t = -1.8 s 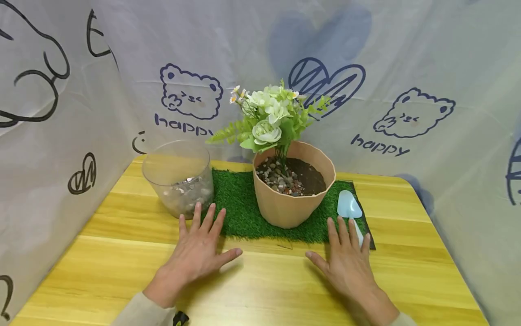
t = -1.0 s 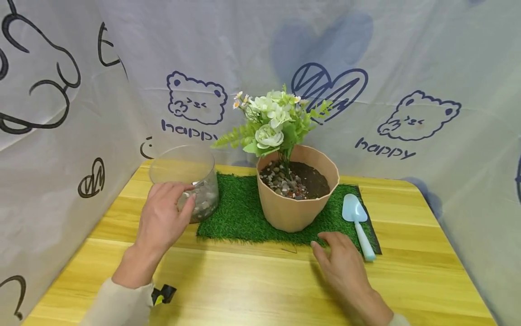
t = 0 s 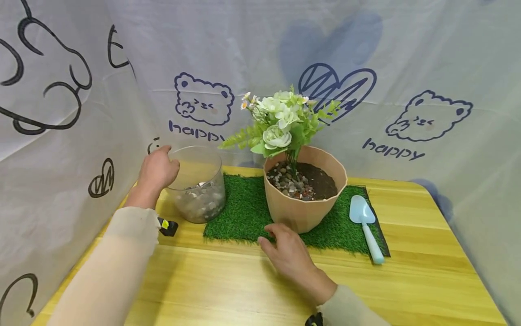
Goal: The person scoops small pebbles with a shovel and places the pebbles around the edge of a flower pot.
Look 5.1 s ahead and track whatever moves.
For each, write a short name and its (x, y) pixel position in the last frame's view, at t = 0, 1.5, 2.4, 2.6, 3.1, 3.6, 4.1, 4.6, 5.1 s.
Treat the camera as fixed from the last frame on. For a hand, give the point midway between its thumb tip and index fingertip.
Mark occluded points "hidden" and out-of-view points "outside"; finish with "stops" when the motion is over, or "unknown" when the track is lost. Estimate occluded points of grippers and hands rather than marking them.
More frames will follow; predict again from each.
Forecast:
clear plastic tub of pebbles: (195, 185) (180, 195) (167, 226) (171, 239) (200, 250) (230, 249) (233, 250) (254, 255) (279, 258)
left hand: (174, 153) (159, 170) (150, 191) (160, 197) (190, 204) (216, 204) (217, 211) (231, 217) (253, 220)
right hand: (260, 229) (260, 237) (246, 234) (248, 235) (256, 235) (265, 235) (268, 231) (288, 234) (312, 234)

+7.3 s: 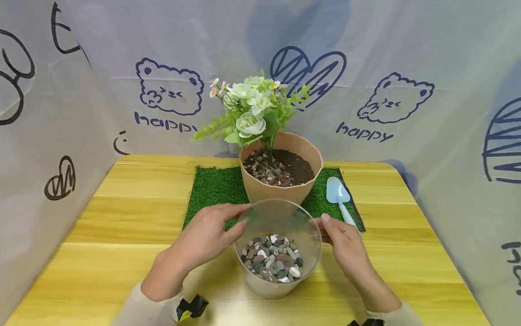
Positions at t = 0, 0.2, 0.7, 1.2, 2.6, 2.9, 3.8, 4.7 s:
small light blue shovel: (341, 205) (341, 205) (341, 204) (341, 203) (345, 203) (349, 200) (358, 208) (301, 238)
right hand: (312, 215) (321, 212) (338, 209) (342, 214) (349, 208) (352, 199) (376, 192) (312, 223)

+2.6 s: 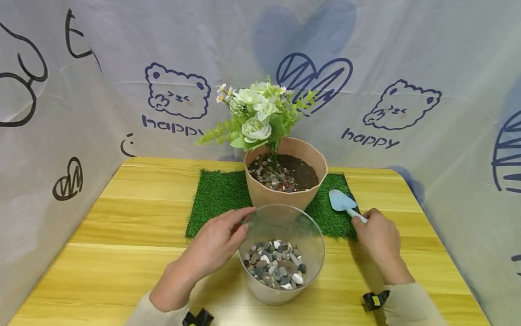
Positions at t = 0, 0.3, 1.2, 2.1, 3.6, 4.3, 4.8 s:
small light blue shovel: (349, 210) (353, 207) (363, 215) (305, 245) (297, 236) (284, 236) (282, 241)
right hand: (353, 215) (357, 206) (381, 199) (316, 230) (296, 228) (285, 229) (284, 233)

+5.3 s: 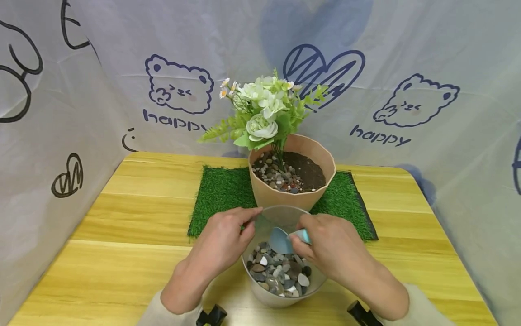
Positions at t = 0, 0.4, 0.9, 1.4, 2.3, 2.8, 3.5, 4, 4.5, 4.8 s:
small light blue shovel: (291, 239) (303, 243) (310, 247) (305, 251) (288, 245) (287, 246) (285, 250) (284, 252) (285, 255) (292, 257)
right hand: (293, 232) (306, 237) (312, 233) (305, 237) (289, 234) (289, 232) (287, 235) (288, 238) (291, 238) (305, 238)

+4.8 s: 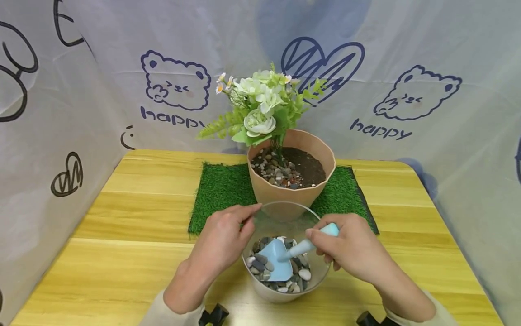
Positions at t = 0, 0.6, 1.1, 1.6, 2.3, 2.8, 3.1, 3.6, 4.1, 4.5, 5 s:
small light blue shovel: (292, 253) (300, 254) (309, 252) (323, 243) (343, 176) (331, 150) (324, 146) (320, 144) (318, 147) (336, 156) (314, 224)
scoopful of small gray pebbles: (262, 264) (264, 261) (270, 256) (280, 246) (302, 170) (301, 144) (296, 143) hidden hidden hidden hidden
right hand: (304, 234) (318, 233) (330, 231) (346, 223) (365, 165) (351, 143) (339, 140) (329, 139) (327, 141) (354, 149) (327, 215)

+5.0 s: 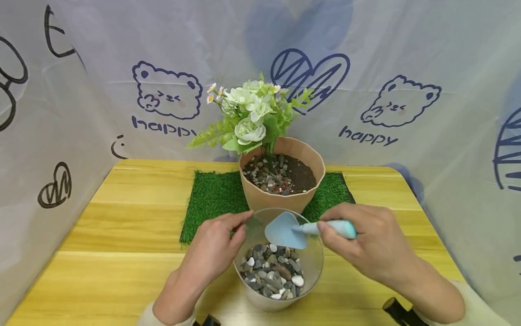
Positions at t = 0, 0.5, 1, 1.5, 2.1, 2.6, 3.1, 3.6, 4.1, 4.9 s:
small light blue shovel: (304, 229) (282, 242) (278, 242) (273, 252) (281, 256) (292, 259) (294, 259) (293, 259) (289, 261) (287, 262)
right hand: (316, 220) (285, 241) (280, 240) (277, 245) (285, 248) (292, 248) (296, 244) (295, 244) stops

